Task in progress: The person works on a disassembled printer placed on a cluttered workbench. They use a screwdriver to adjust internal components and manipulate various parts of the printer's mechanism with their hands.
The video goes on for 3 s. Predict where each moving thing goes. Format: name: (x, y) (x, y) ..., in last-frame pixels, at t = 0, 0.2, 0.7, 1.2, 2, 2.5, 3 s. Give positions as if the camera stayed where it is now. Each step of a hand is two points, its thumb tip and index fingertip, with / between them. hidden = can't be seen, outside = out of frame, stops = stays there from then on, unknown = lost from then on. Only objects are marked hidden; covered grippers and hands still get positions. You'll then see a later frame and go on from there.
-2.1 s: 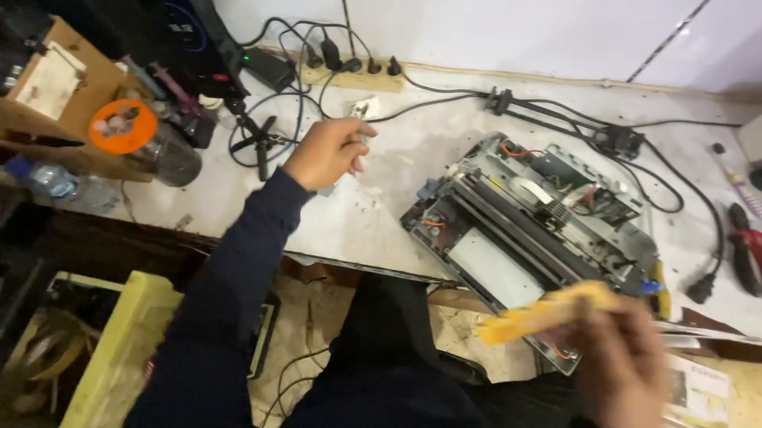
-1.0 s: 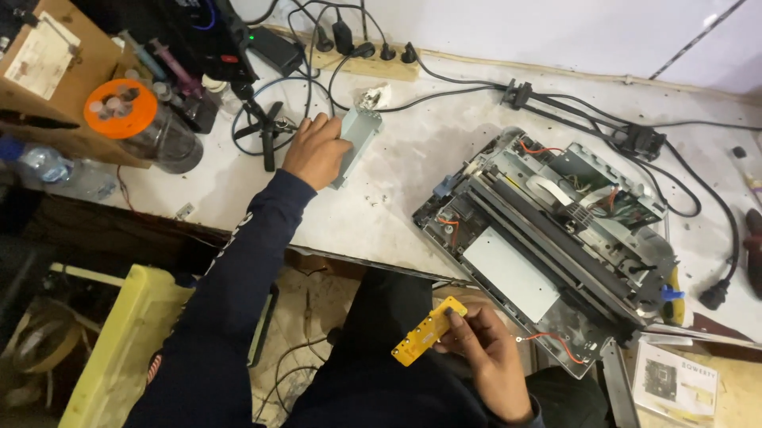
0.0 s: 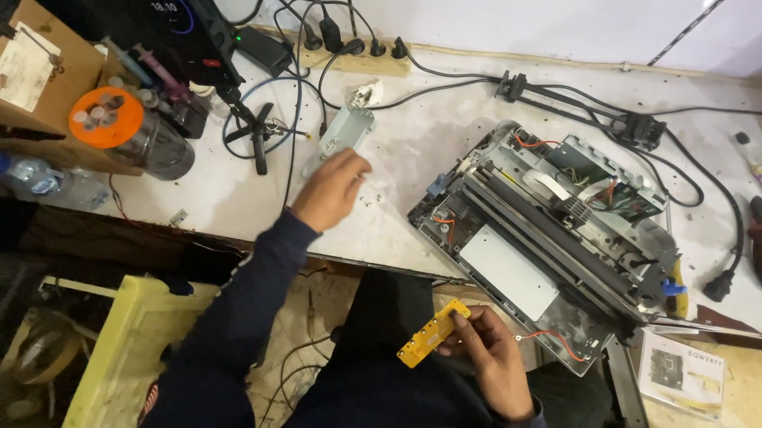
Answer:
yellow circuit board: (433, 334) (433, 333) (433, 334) (435, 336) (434, 335) (418, 321) outside
left hand: (363, 182)/(368, 175) (374, 196)/(377, 197) (374, 189)/(374, 193) (378, 187)/(373, 191) (375, 187)/(368, 193) (357, 199)/(362, 185) (357, 195)/(355, 187)
right hand: (459, 320)/(455, 323) (457, 320)/(453, 322) (458, 321)/(454, 322) (459, 321)/(453, 324) (457, 323)/(451, 324) (442, 309)/(435, 306) outside

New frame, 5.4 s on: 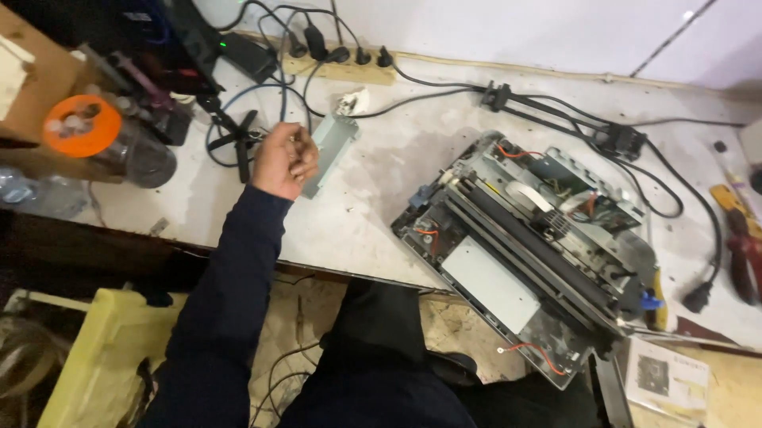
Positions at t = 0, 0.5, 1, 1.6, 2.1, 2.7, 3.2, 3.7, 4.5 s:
disassembled gray printer: (526, 253) (526, 253) (526, 253) (526, 253) (526, 253) (529, 248) (544, 252) (529, 244) (533, 247)
left hand: (298, 125)/(305, 138) (315, 158)/(316, 162) (349, 203)/(343, 202) (327, 181)/(324, 182) (317, 164)/(312, 162) (516, 263)/(521, 212) (462, 192)/(454, 147) (434, 221)/(424, 210) (436, 203)/(434, 195)

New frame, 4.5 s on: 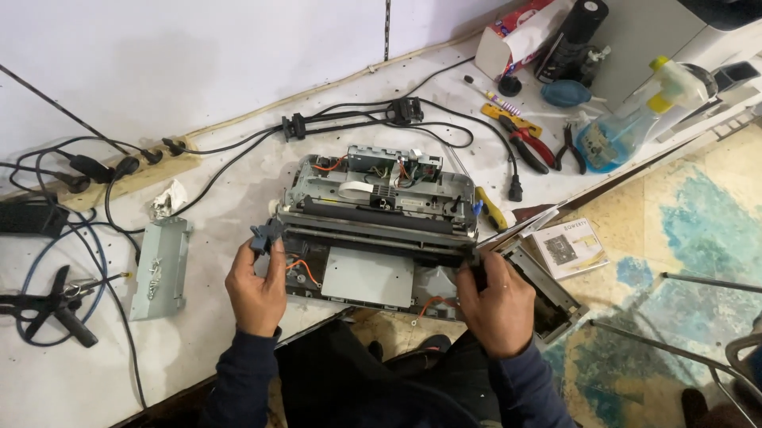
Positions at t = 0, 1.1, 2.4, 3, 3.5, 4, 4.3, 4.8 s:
disassembled gray printer: (376, 231) (378, 232) (376, 239) (382, 238) (380, 233) (368, 256) (359, 265) (337, 247)
left hand: (275, 246)/(272, 240) (288, 256)/(263, 226) (250, 202)/(261, 207) (269, 298)/(253, 271) (273, 299)/(254, 272) (227, 289)/(236, 249) (233, 216)/(262, 191) (224, 176)/(251, 166)
right hand: (466, 266)/(475, 267) (473, 263)/(482, 266) (499, 250)/(483, 252) (498, 313)/(484, 289) (475, 300)/(466, 287) (449, 335)/(431, 324) (394, 388)/(373, 354) (338, 384)/(331, 368)

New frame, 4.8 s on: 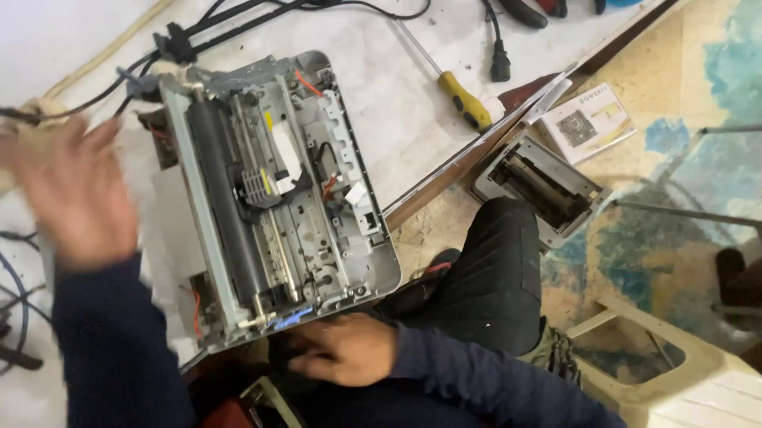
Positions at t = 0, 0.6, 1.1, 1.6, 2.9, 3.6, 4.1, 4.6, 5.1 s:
disassembled gray printer: (269, 202) (238, 199) (191, 208) (188, 216) (213, 230) (208, 233) (198, 239) (210, 237) (213, 231)
yellow-handled screwdriver: (446, 80) (446, 80) (446, 80) (433, 82) (431, 155) stops
left hand: (6, 156)/(77, 125) (82, 379)/(89, 297) (6, 357)/(49, 275) (1, 357)/(62, 277) (20, 359)/(68, 289) (14, 357)/(68, 282) (11, 359)/(65, 282) (21, 355)/(72, 282) (23, 351)/(77, 280)
right hand: (296, 368)/(295, 344) (372, 295)/(366, 266) (409, 220)/(403, 201) (449, 101)/(458, 84) (483, 147)/(488, 133) (480, 135)/(481, 140) (493, 135)/(469, 145) (497, 129)/(464, 143) (519, 122)/(461, 138)

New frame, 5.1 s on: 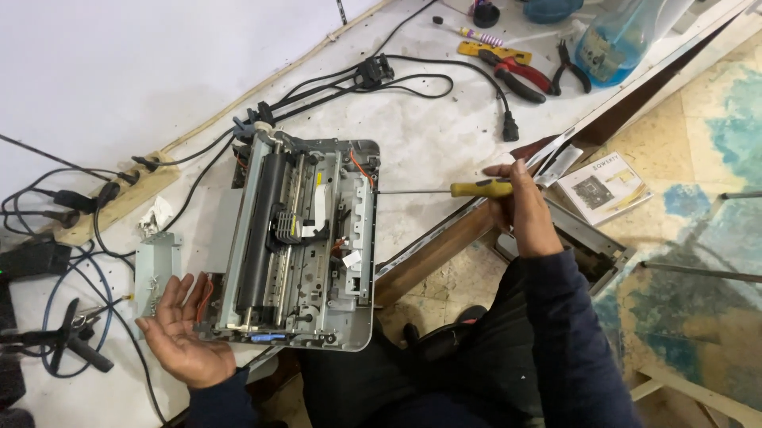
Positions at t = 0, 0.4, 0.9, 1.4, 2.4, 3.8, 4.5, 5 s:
disassembled gray printer: (292, 235) (290, 239) (283, 242) (269, 246) (270, 246) (273, 246) (296, 250) (292, 245)
left hand: (141, 321)/(175, 279) (138, 324)/(175, 281) (134, 329)/(167, 285) (127, 331)/(164, 286) (127, 331)/(165, 287) (89, 373)/(92, 328) (379, 205)/(382, 194) (371, 193)/(372, 197)
right hand: (524, 162)/(481, 179) (511, 171)/(485, 180) (511, 172)/(487, 178) (507, 183)/(488, 185) (495, 183)/(477, 195) (492, 203)/(490, 198) (505, 197)/(492, 191) (506, 195)/(491, 194)

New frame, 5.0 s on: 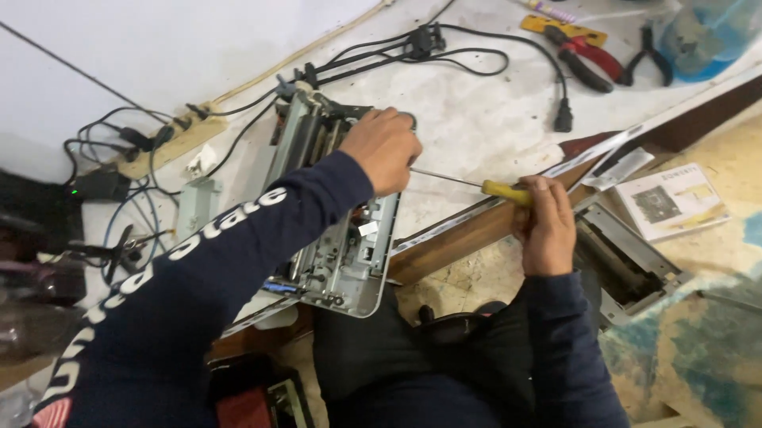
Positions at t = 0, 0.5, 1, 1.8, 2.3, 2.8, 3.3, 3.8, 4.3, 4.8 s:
yellow-handled screwdriver: (485, 187) (485, 188) (486, 187) (534, 179) (492, 154) (475, 150) stops
left hand: (402, 164)/(402, 168) (406, 165)/(396, 174) (402, 164)/(401, 173) (404, 163)/(404, 169) (424, 120)/(416, 117) (421, 142)/(414, 138) (432, 134)/(424, 134) (171, 130)/(158, 139) (155, 216)/(157, 208) (182, 205)/(190, 203)
right hand: (544, 184)/(528, 181) (554, 181)/(524, 184) (532, 189)/(528, 182) (575, 199)/(581, 188) (514, 177)/(527, 175) (522, 197)/(538, 184) (471, 287)/(473, 276) (476, 278)/(473, 278) (462, 276)/(465, 280) (461, 277)/(466, 281)

